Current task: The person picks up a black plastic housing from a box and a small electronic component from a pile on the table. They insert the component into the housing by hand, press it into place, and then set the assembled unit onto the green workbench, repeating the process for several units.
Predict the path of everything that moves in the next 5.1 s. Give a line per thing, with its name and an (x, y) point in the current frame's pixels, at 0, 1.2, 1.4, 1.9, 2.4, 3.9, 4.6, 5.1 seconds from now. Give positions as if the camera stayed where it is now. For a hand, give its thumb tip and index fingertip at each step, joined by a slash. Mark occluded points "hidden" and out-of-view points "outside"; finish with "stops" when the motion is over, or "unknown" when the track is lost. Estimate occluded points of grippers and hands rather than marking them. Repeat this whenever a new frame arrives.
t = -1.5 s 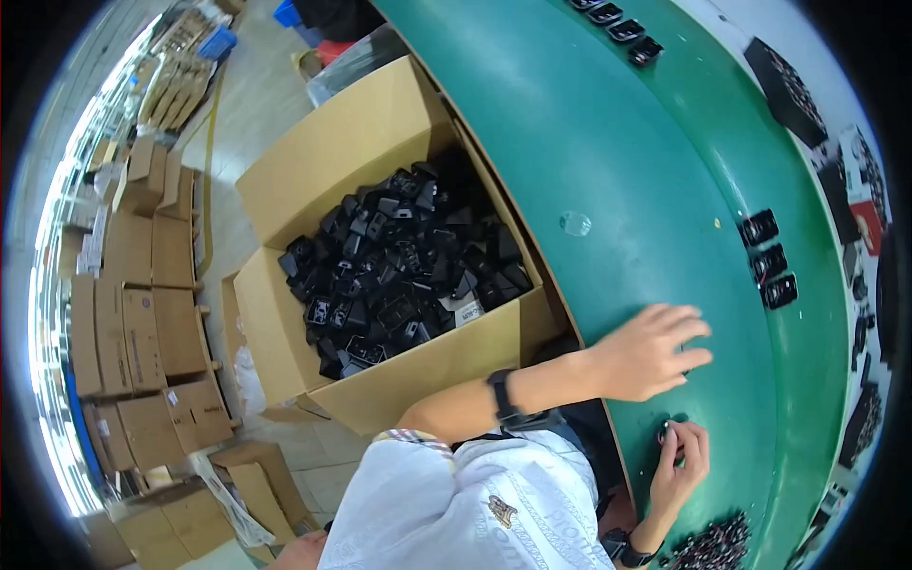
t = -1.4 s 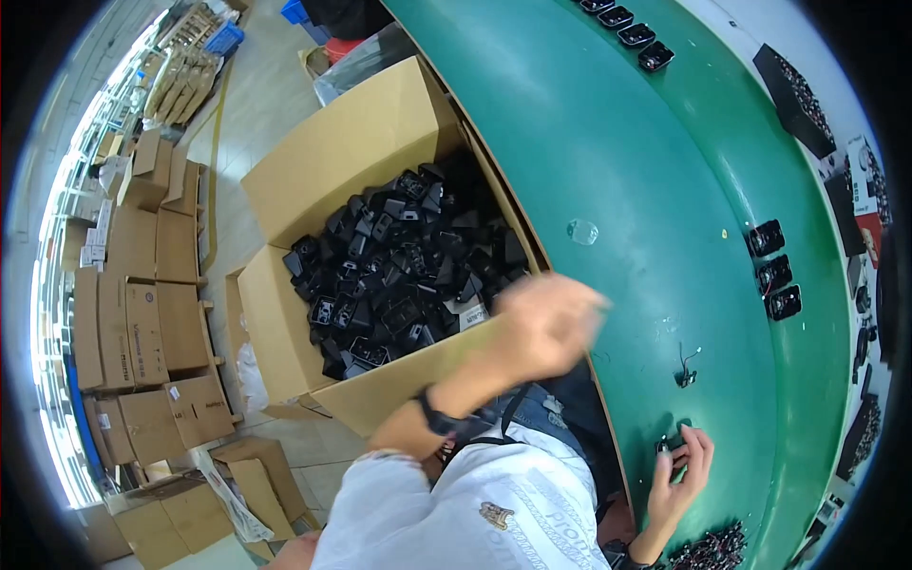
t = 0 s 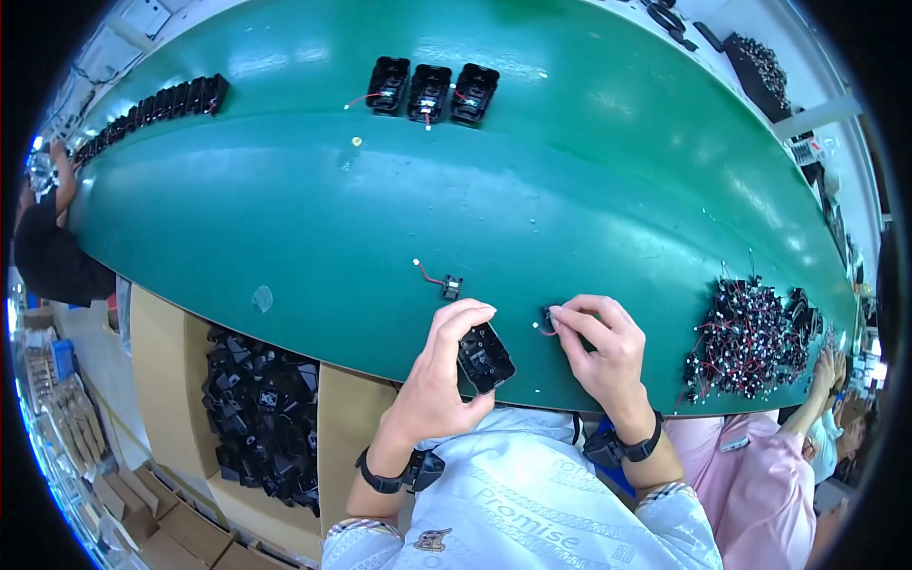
black plastic housing: (484, 356) (506, 375) (499, 368) (499, 385) (493, 370) (501, 362) (495, 99) (488, 91)
small component with red wire: (549, 316) (530, 387) (526, 395) (512, 404) (508, 398) (500, 385) (491, 109) (485, 99)
left hand: (489, 380)/(487, 313) (524, 404)/(521, 329) (509, 427)/(494, 303) (434, 314)/(510, 356) (445, 312)/(486, 356) (457, 296)/(491, 350) (260, 369)/(256, 356) (318, 386)/(301, 365)
right hand: (564, 321)/(562, 311) (533, 385)/(536, 378) (530, 393)/(535, 388) (520, 409)/(518, 400) (536, 403)/(520, 396) (508, 385)/(509, 371) (488, 128)/(506, 69) (458, 300)/(456, 263)

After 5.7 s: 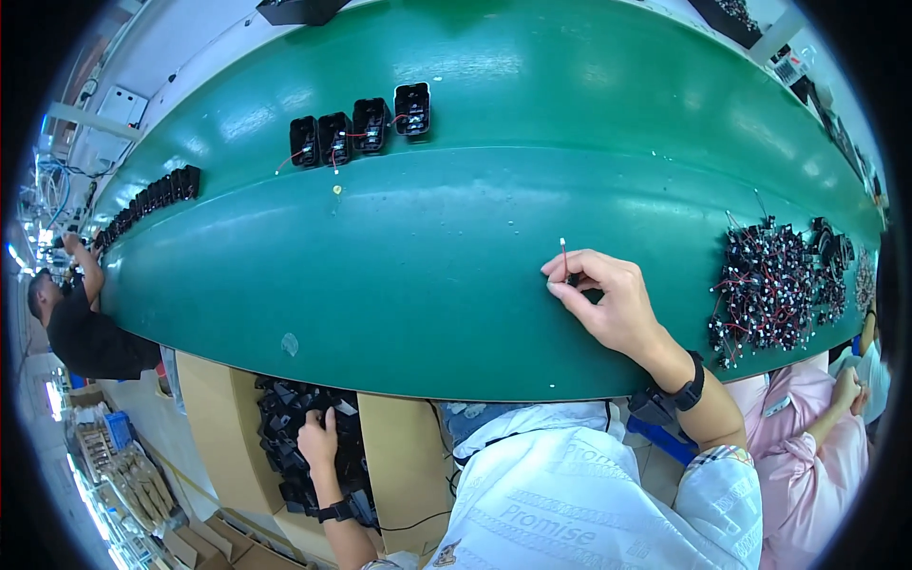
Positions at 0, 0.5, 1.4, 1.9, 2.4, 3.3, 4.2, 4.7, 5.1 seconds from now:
black plastic housing: hidden (367, 380) (510, 342) (508, 339) (515, 338) (496, 331) (482, 344) (448, 107) (436, 106)
small component with red wire: (573, 281) (542, 331) (528, 358) (523, 359) (519, 367) (495, 347) (481, 357) (448, 119) (436, 115)
left hand: (333, 411)/(319, 417) (343, 350)/(354, 344) (478, 322)/(507, 287) (473, 314)/(508, 285) (483, 311)/(518, 288) (468, 310)/(501, 282) (450, 332)/(470, 284) (321, 404)/(306, 394) (383, 386)/(369, 367)
right hand: (561, 289)/(555, 278) (558, 336)/(553, 329) (537, 359)/(544, 355) (538, 357)/(542, 353) (542, 358)/(540, 364) (528, 365)/(522, 353) (505, 377)/(499, 359) (460, 135)/(463, 101) (570, 167)/(576, 132)

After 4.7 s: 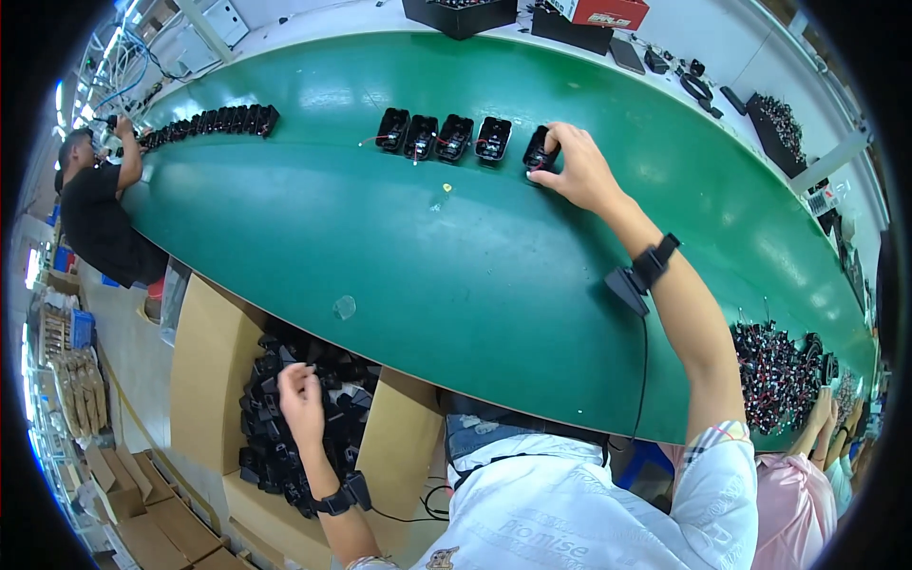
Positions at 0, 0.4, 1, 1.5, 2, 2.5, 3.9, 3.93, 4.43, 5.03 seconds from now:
black plastic housing: hidden hidden hidden hidden (436, 369) (549, 367) (569, 367) (571, 368) (567, 376) (570, 380)
small component with red wire: hidden hidden hidden hidden hidden (619, 356) (609, 374) (608, 374) (588, 382) (571, 395)
bunch of small wired components: hidden hidden (743, 362) (746, 347) (696, 328) (672, 319) stops
left hand: (317, 378)/(305, 365) (374, 386)/(366, 363) (362, 384)/(359, 367) (307, 385)/(298, 381) (437, 387)/(429, 346) (554, 389)/(546, 340) (561, 380)/(566, 330) (564, 382)/(569, 329) (558, 379)/(568, 335) (563, 364)/(589, 352)
right hand: (538, 179)/(551, 151) (622, 232)/(636, 206) (732, 356)/(738, 348) (727, 349)/(751, 329) (664, 338)/(687, 304) (621, 369)/(628, 351) (611, 374)/(622, 374) (612, 374)/(623, 374) (601, 384)/(603, 375) (586, 396)/(587, 381)

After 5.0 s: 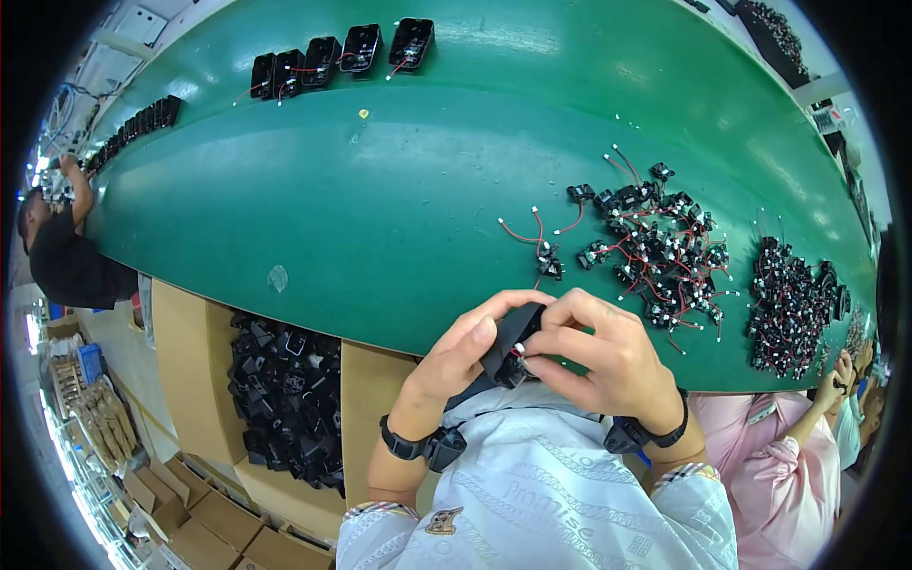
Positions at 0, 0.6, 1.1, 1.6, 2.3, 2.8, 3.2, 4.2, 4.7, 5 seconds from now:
black plastic housing: (513, 343) (507, 350) (496, 338) (517, 337) (520, 326) (506, 334) (441, 50) (437, 59) stops
black plastic housing: hidden hidden hidden hidden hidden hidden hidden (293, 355) (483, 295) (521, 327)
small component with red wire: (514, 365) (516, 368) (542, 347) (524, 367) (515, 342) (496, 343) (440, 60) (437, 68) stops
small component with red wire: hidden hidden hidden hidden hidden hidden hidden (571, 266) (579, 277) (581, 310)
left hand: (494, 328)/(544, 298) (495, 378)/(542, 315) (403, 296)/(509, 313) (452, 287)/(521, 301) (450, 280)/(525, 296) (447, 272)/(504, 265) (294, 349)/(280, 338) (277, 351)/(278, 333) (506, 320)/(472, 255) (524, 347)/(516, 295)
right hand: (538, 363)/(534, 347) (521, 367)/(528, 355) (543, 351)/(551, 337) (525, 371)/(535, 365) (520, 348)/(527, 332) (512, 363)/(523, 313) (448, 87)/(449, 26) (568, 280)/(563, 258) (574, 283)/(575, 252) (570, 328)/(593, 294)

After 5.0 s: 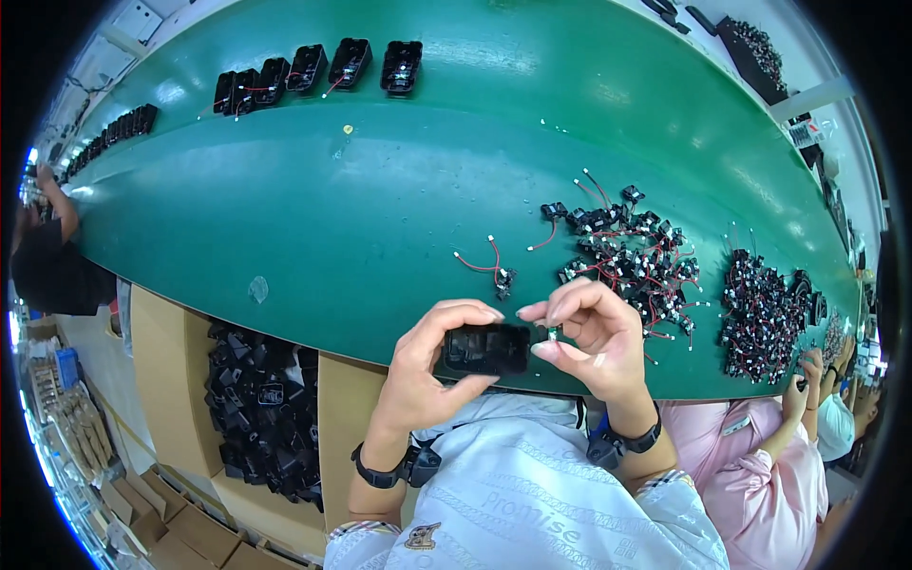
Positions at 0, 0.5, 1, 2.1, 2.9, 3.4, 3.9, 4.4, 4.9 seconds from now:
black plastic housing: (487, 349) (493, 354) (498, 354) (505, 353) (493, 389) (470, 380) (490, 362) (496, 347) (437, 70)
small component with red wire: (550, 332) (554, 337) (548, 310) (538, 334) (510, 369) (499, 394) (494, 389) (486, 362) (435, 78)
left hand: (492, 369)/(482, 316) (502, 393)/(490, 306) (516, 361)/(511, 302) (516, 331)/(517, 318) (518, 453)/(516, 308) (427, 362)/(481, 305) (458, 344)/(500, 316) (445, 321)/(491, 287) (240, 348)/(237, 330)
right hand: (538, 351)/(562, 315) (546, 360)/(567, 344) (556, 358)/(585, 352) (540, 337)/(550, 323) (510, 371)/(528, 365) (513, 398)/(542, 392) (506, 396)/(524, 390) (511, 389)/(520, 332) (440, 101)/(426, 31)

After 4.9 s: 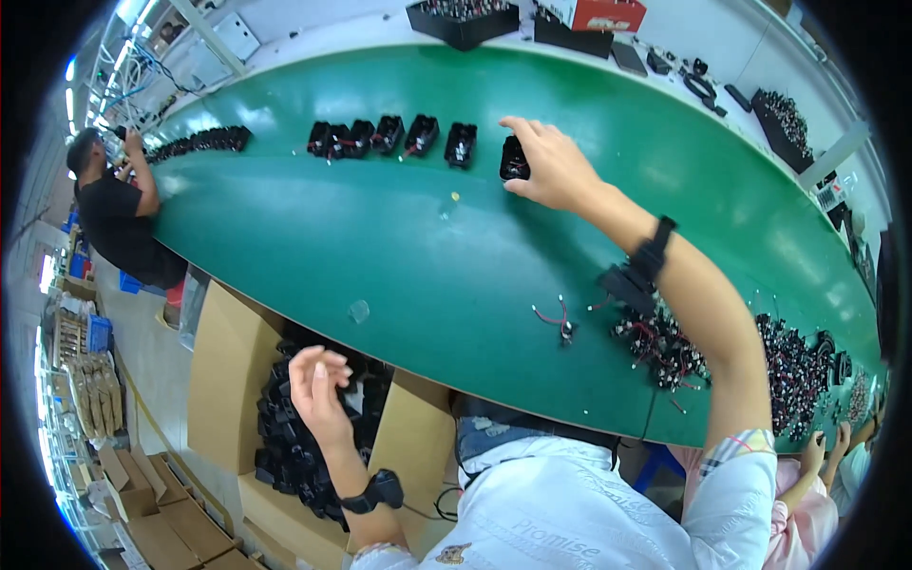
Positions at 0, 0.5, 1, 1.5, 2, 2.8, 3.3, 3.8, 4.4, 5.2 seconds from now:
black plastic housing: (514, 160) (480, 150) stops
black plastic housing: hidden hidden hidden (353, 357) (515, 371) (559, 389) (567, 371) (535, 335) (516, 159) (510, 152)
small component with red wire: (513, 167) (480, 158) stops
small component with red wire: (567, 329) (567, 329) (577, 340) (600, 338) (584, 367) (591, 383) (570, 385) (537, 344) (514, 167) (508, 161)
left hand: (320, 365)/(319, 350) (383, 392)/(370, 372) (382, 376)/(373, 360) (356, 352)/(352, 335) (522, 383)/(508, 348) (576, 414)/(553, 348) (583, 390)/(565, 330) (555, 365)/(534, 287) (501, 173)/(518, 135) (325, 342)/(312, 333)
right hand: (514, 184)/(505, 123) (544, 246)/(533, 203) (565, 361)/(567, 328) (593, 348)/(597, 333) (577, 387)/(585, 375) (588, 395)/(594, 381) (570, 398)/(575, 385) (578, 385)/(590, 345) (588, 372)/(596, 342) (577, 358)/(574, 345)

